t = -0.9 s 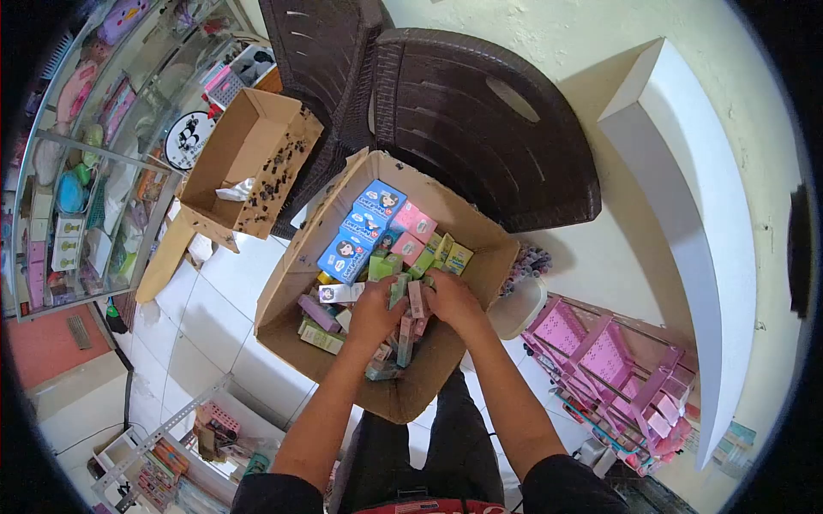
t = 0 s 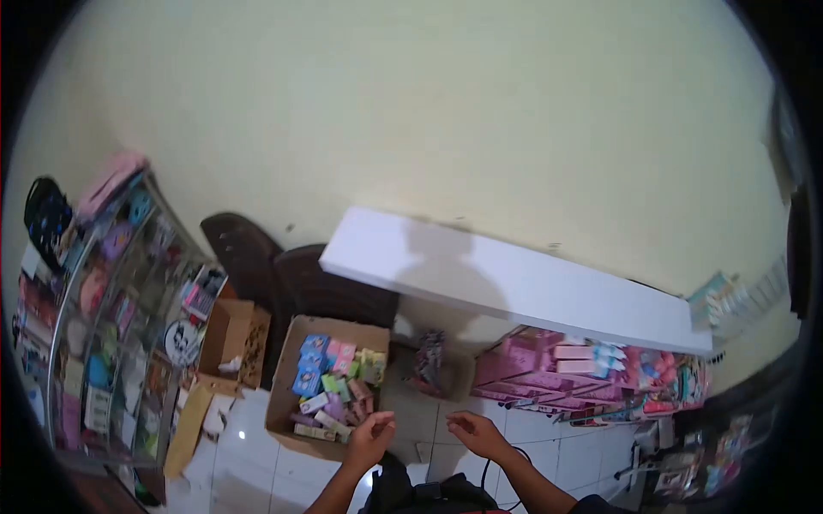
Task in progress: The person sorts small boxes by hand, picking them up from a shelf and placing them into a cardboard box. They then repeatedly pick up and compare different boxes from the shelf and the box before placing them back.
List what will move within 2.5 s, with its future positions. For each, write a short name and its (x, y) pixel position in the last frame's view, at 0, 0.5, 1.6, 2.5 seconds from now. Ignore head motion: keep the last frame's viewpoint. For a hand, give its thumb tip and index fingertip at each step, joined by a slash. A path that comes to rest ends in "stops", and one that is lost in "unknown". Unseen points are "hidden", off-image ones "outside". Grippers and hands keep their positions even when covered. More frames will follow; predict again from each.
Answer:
left hand: (393, 425)/(392, 416) (572, 456)/(573, 443) (715, 339)/(724, 326) (707, 344)/(717, 334)
right hand: (451, 427)/(448, 419) (598, 454)/(596, 440) (721, 353)/(721, 345) (715, 346)/(722, 332)

